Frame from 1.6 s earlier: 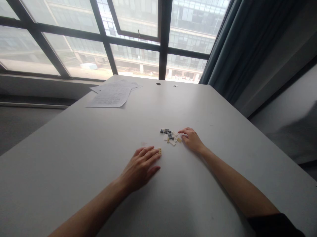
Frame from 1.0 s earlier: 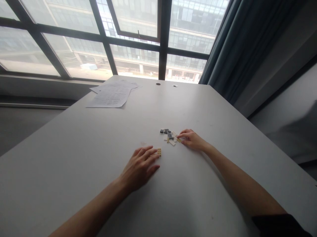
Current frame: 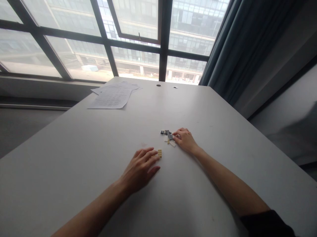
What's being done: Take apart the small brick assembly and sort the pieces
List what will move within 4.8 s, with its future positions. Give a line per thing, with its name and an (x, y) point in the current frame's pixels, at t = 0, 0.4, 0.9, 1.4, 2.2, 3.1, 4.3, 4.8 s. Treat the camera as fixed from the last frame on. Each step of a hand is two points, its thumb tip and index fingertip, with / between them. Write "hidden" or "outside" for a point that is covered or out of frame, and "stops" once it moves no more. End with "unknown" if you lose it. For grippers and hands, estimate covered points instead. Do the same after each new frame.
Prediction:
dark gray narrow brick: (170, 137) (170, 137) (170, 137) (170, 137) (171, 135) (160, 154) (157, 159) (156, 164)
left hand: (157, 166)/(161, 159) (157, 166)/(161, 159) (157, 166)/(162, 157) (158, 166)/(162, 157) (158, 166)/(162, 157) (155, 158)/(158, 153) (156, 158)/(154, 154) (155, 161)/(147, 157)
right hand: (174, 137)/(173, 136) (179, 135)/(176, 132) (179, 135)/(175, 133) (174, 138)/(169, 137) (172, 139)/(169, 132) (165, 152)/(159, 155) (158, 166)/(158, 157) (159, 170)/(153, 160)

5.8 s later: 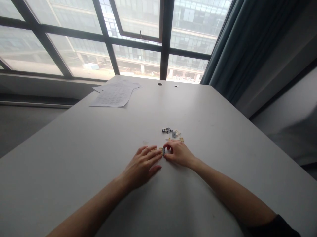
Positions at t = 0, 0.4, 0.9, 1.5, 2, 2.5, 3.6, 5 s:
left hand: (159, 165)/(164, 156) (159, 165)/(164, 157) (153, 157)/(156, 148) (148, 151)/(151, 146) stops
right hand: (167, 155)/(164, 150) (166, 154)/(163, 149) (177, 140)/(175, 133) (187, 139)/(182, 136) (183, 141)/(181, 139) (182, 140)/(181, 136) (178, 135)/(175, 131) (171, 131)/(167, 131)

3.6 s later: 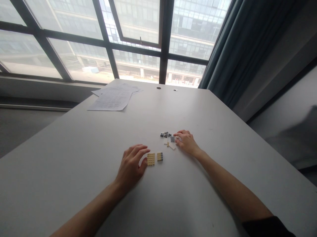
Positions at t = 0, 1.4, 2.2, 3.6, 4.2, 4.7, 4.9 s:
right hand: (176, 140)/(174, 136) (170, 135)/(166, 135) (181, 135)/(176, 134) (178, 140)/(177, 136) (173, 145)/(173, 135) (174, 143)/(174, 140) (173, 143)/(173, 141)

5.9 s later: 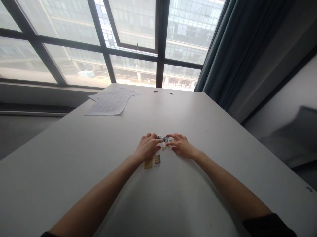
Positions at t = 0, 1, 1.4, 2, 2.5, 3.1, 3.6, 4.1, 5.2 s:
white flat tile: (170, 146) (176, 141) (179, 137) (166, 171) (165, 172) (168, 171) (171, 171) stops
white flat tile: (162, 145) (162, 141) (162, 138) (158, 175) (160, 174) (164, 172) (167, 170) stops
left hand: (160, 147)/(163, 142) (163, 143)/(164, 139) (160, 138)/(165, 139) (156, 179)/(159, 173) (159, 192)/(164, 184) (163, 192)/(168, 176) (168, 194)/(172, 177) (160, 175)/(164, 165) (142, 145)/(143, 144)
right hand: (173, 148)/(166, 146) (175, 143)/(172, 140) (183, 137)/(174, 137) (168, 174)/(165, 168) (169, 179)/(164, 174) (173, 179)/(168, 175) (176, 179)/(171, 175) (178, 167)/(175, 161) (176, 145)/(174, 138)

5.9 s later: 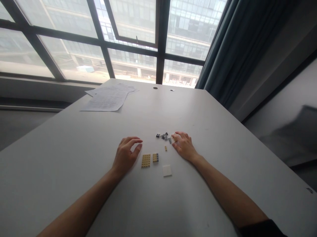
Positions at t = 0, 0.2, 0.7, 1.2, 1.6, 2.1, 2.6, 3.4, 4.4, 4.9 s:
light gray short brick: (170, 141) (170, 141) (170, 141) (158, 150) (157, 153) (160, 150) (164, 155) stops
light gray short brick: (166, 138) (166, 138) (166, 138) (166, 138) (166, 138) (166, 138) (166, 138) (165, 137) (157, 128) (160, 156)
left hand: (140, 144)/(142, 143) (141, 144)/(142, 142) (141, 144)/(142, 143) (154, 153)/(156, 147) (154, 153)/(156, 152) (151, 152)/(153, 149) (156, 163)/(158, 156) (167, 142)/(166, 135) (153, 126)/(162, 129) (163, 160)/(163, 155)
right hand: (174, 144)/(172, 136) (173, 143)/(169, 137) (172, 143)/(169, 139) (162, 148)/(156, 151) (159, 151)/(155, 153) (160, 154)/(158, 148) (166, 160)/(164, 154) (177, 139)/(177, 137) (178, 139)/(177, 137) (166, 159)/(164, 152)

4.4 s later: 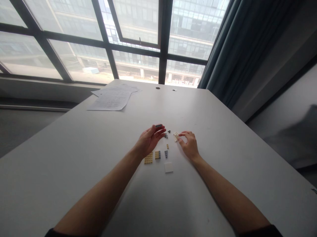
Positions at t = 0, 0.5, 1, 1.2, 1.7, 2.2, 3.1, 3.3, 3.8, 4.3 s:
light gray short brick: (159, 126) (162, 153) (164, 154) stops
left hand: (155, 124)/(164, 127) (164, 157)/(165, 153) (165, 156)/(166, 152) (165, 156)/(166, 151) (166, 156)/(166, 152) (166, 157)/(166, 152) (166, 157)/(166, 150) (165, 152)/(164, 145) (146, 137)/(145, 135) (144, 137)/(143, 136)
right hand: (179, 138)/(179, 136) (168, 156)/(166, 150) (168, 157)/(166, 152) (171, 153)/(168, 149) (170, 152)/(168, 151) (169, 151)/(168, 151) (169, 151)/(169, 150) (169, 150)/(169, 150) (180, 139)/(177, 137) (182, 140)/(177, 137)

